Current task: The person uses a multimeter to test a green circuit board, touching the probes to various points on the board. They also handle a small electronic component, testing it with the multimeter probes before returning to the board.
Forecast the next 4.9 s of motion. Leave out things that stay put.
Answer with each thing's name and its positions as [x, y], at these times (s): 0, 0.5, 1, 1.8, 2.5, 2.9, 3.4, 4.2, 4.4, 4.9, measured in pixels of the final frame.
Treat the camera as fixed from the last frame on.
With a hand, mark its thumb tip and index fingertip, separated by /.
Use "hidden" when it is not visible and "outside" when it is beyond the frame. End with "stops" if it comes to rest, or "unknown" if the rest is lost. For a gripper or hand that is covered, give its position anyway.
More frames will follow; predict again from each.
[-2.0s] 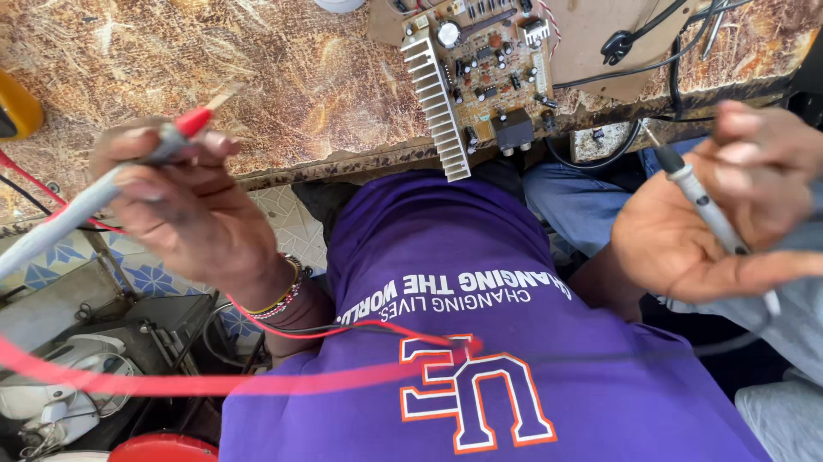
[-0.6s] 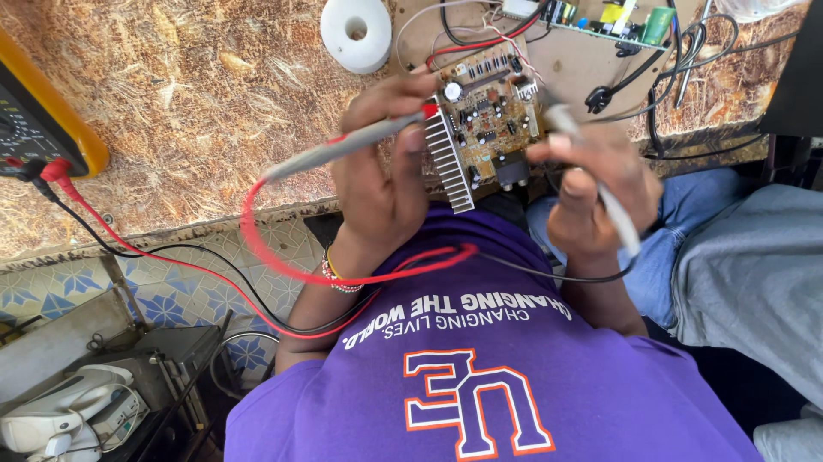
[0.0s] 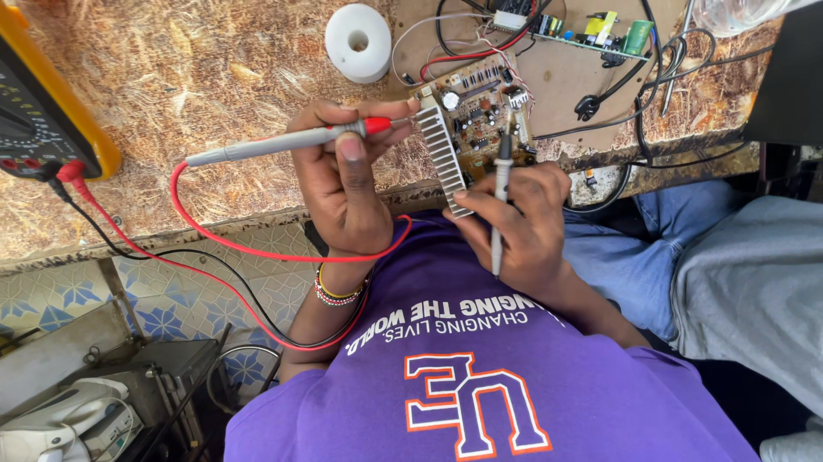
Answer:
green circuit board with heat sink: [476, 128] [498, 153] [508, 155] [466, 128] [448, 119] stops
red multimeter probe: [285, 142] [297, 158] [387, 180] [343, 159] [337, 170] [246, 211] [356, 237] [341, 245] [344, 244] [311, 214]
black multimeter probe: [500, 203] [605, 191] [592, 198] [611, 181] [565, 176] [586, 180] [498, 247] [499, 248] [498, 248] [559, 219]
left hand: [345, 140]/[350, 122] [355, 161]/[365, 141] [418, 218]/[416, 216] [439, 216]/[380, 162] [411, 200]/[348, 158] [225, 214]/[301, 171] [437, 225]/[426, 199] [430, 215]/[421, 204] [431, 214]/[423, 201] [382, 179]/[370, 158]
right hand: [449, 207]/[460, 196] [547, 208]/[569, 184] [553, 217]/[587, 199] [553, 200]/[583, 175] [514, 188]/[534, 160] [582, 211]/[561, 145] [486, 262]/[483, 225] [497, 259]/[485, 225] [496, 259]/[484, 227] [541, 225]/[543, 175]

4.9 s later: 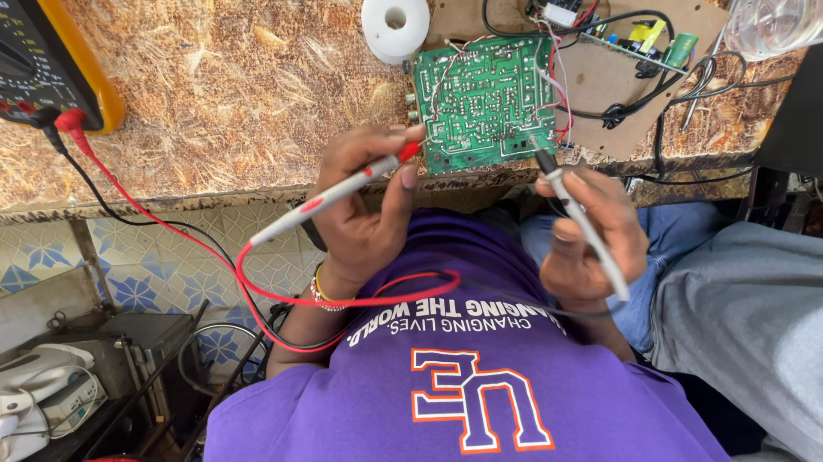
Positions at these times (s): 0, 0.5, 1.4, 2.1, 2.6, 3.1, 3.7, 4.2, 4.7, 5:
red multimeter probe: [334, 195] [352, 205] [375, 217] [375, 220] stops
black multimeter probe: [583, 225] [579, 225] [565, 221] [566, 218] [570, 221] [574, 223] [574, 222] [574, 224] [575, 240] [566, 238]
left hand: [410, 167]/[401, 143] [420, 185]/[421, 161] [439, 193]/[442, 174] [441, 193]/[444, 177] [436, 189]/[442, 183] [434, 190]/[440, 184] [433, 191]/[442, 184] [434, 194]/[442, 185] [440, 198]/[445, 190] [445, 195]/[449, 188]
right hand: [565, 229]/[569, 179] [569, 226]/[556, 181] [549, 214]/[544, 183] [552, 212]/[547, 182] [560, 220]/[547, 182] [562, 214]/[555, 192] [559, 209]/[556, 192] [557, 216]/[566, 200] [560, 227]/[548, 197] [539, 200]/[552, 170]

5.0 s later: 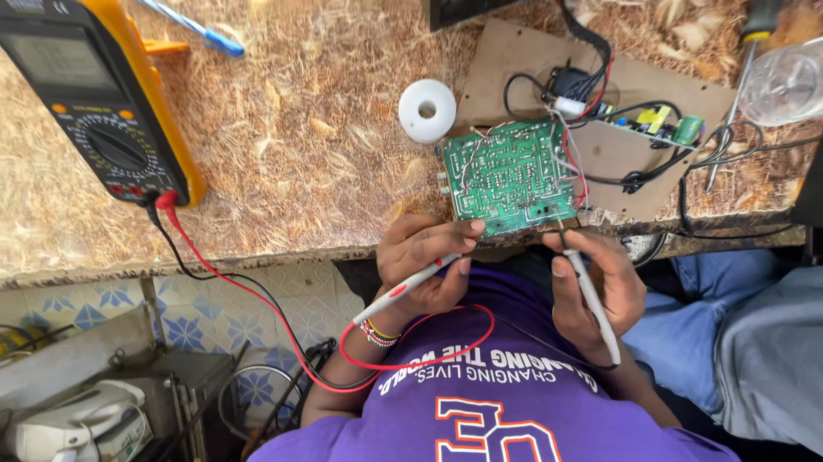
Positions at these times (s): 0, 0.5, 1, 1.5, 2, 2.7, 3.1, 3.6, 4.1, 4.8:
black multimeter probe: [590, 295] [640, 291] [638, 288] [632, 281] [631, 278] [631, 277] [628, 279] [624, 271] [626, 274] [629, 280]
left hand: [471, 258]/[474, 251] [467, 266]/[480, 251] [465, 274]/[478, 253] [463, 273]/[479, 252] [464, 272]/[478, 252] [465, 273]/[478, 252] [463, 274]/[477, 253] [464, 274]/[478, 254] [461, 272]/[473, 254] [452, 278]/[467, 256]
right hand: [561, 259]/[573, 231] [593, 268]/[581, 246] [591, 262]/[580, 246] [581, 253]/[570, 238] [586, 251]/[575, 237] [583, 252]/[574, 240] [577, 252]/[569, 238] [572, 249]/[560, 237] [565, 250]/[559, 236] [577, 250]/[568, 236]

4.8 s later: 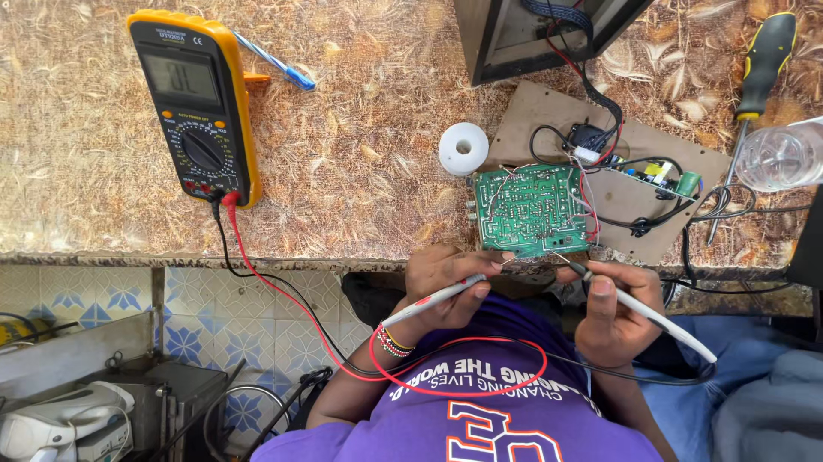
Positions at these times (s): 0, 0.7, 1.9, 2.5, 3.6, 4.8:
red multimeter probe: [435, 299] [436, 298] [489, 349] [516, 327] [541, 280] [539, 269]
black multimeter probe: [643, 309] [645, 318] [558, 361] [561, 365] [582, 359] [581, 359]
small blue and black chip: hidden hidden [307, 82] [307, 82] [301, 99] hidden
left hand: [485, 286]/[499, 269] [485, 284]/[499, 266] [528, 329]/[526, 308] [479, 284]/[476, 272] [319, 104]/[308, 80] [290, 58]/[297, 47]
right hand: [595, 278]/[587, 266] [617, 289]/[590, 290] [533, 328]/[511, 284] [528, 318]/[503, 292] [536, 304]/[520, 284] [534, 300]/[517, 280]

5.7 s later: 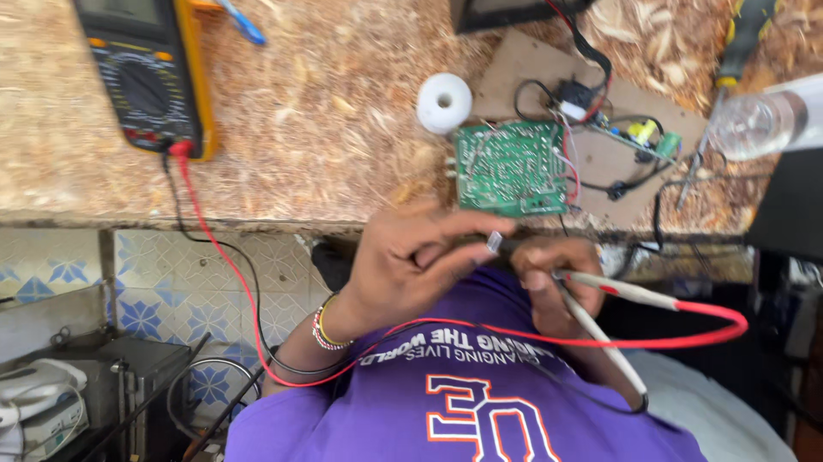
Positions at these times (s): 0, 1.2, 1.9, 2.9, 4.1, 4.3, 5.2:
red multimeter probe: [620, 289] [612, 318] [627, 292] [647, 298] [654, 304] stops
black multimeter probe: [599, 338] [601, 340] [619, 331] [630, 332] [635, 336] stops
black and silver USB stick casing: [495, 243] [550, 273] [545, 245] [552, 246] [557, 247] stops
left hand: [491, 253]/[504, 224] [541, 288]/[558, 259] [520, 248]/[531, 238] [504, 240]/[532, 199] [513, 243]/[528, 229] [514, 245]/[527, 231] [501, 237]/[514, 230]
right hand: [538, 272]/[535, 265] [548, 283]/[542, 265] [553, 264]/[541, 266] [566, 259]/[569, 250] [570, 265]/[573, 251] stops

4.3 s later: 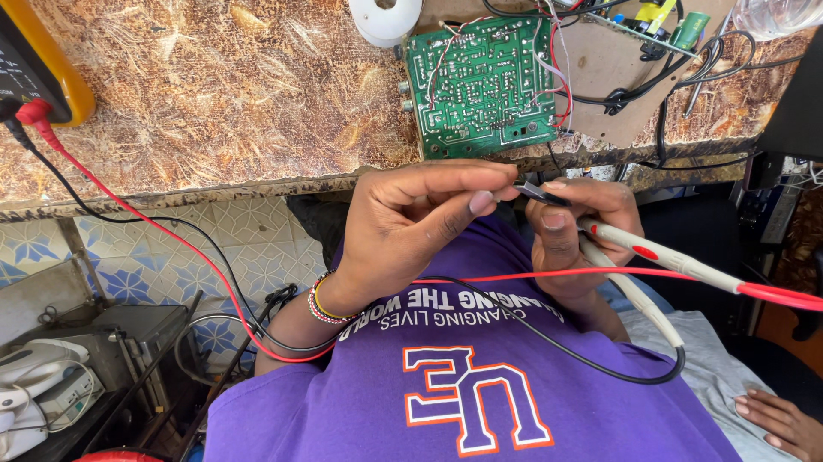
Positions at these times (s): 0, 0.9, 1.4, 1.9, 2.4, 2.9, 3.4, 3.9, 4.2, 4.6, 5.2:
red multimeter probe: [660, 253] [663, 257] [663, 259] [662, 258] [654, 247] [649, 245] [648, 247] [651, 250] [650, 250] [645, 245] [649, 215]
black multimeter probe: [634, 293] [636, 295] [637, 296] [635, 295] [631, 287] [627, 285] [627, 287] [630, 288] [629, 290] [624, 286] [643, 264]
black and silver USB stick casing: [541, 194] [544, 196] [545, 198] [544, 197] [537, 193] [532, 195] [533, 198] [534, 199] [534, 201] [530, 199] [526, 202]
small blue and black chip: hidden [487, 197] [480, 186] [471, 174] [472, 179] [477, 188] [493, 198] [493, 190] [492, 183] [495, 184] [479, 181]
left hand: [487, 202]/[502, 182] [469, 193]/[486, 181] [484, 205]/[497, 183] [465, 189]/[488, 135] [468, 193]/[490, 142] [480, 201]/[489, 145] [486, 205]/[473, 145] [489, 208]/[477, 153] [486, 206]/[477, 150] [483, 204]/[480, 157] [476, 192]/[491, 161]
right hand: [557, 212]/[562, 194] [559, 213]/[565, 196] [559, 213]/[564, 196] [560, 214]/[564, 194] [554, 209]/[558, 194] [547, 211]/[555, 194] [548, 213]/[554, 196] [550, 212]/[552, 195] [550, 213]/[553, 197] [545, 213]/[547, 194] [544, 212]/[539, 198]

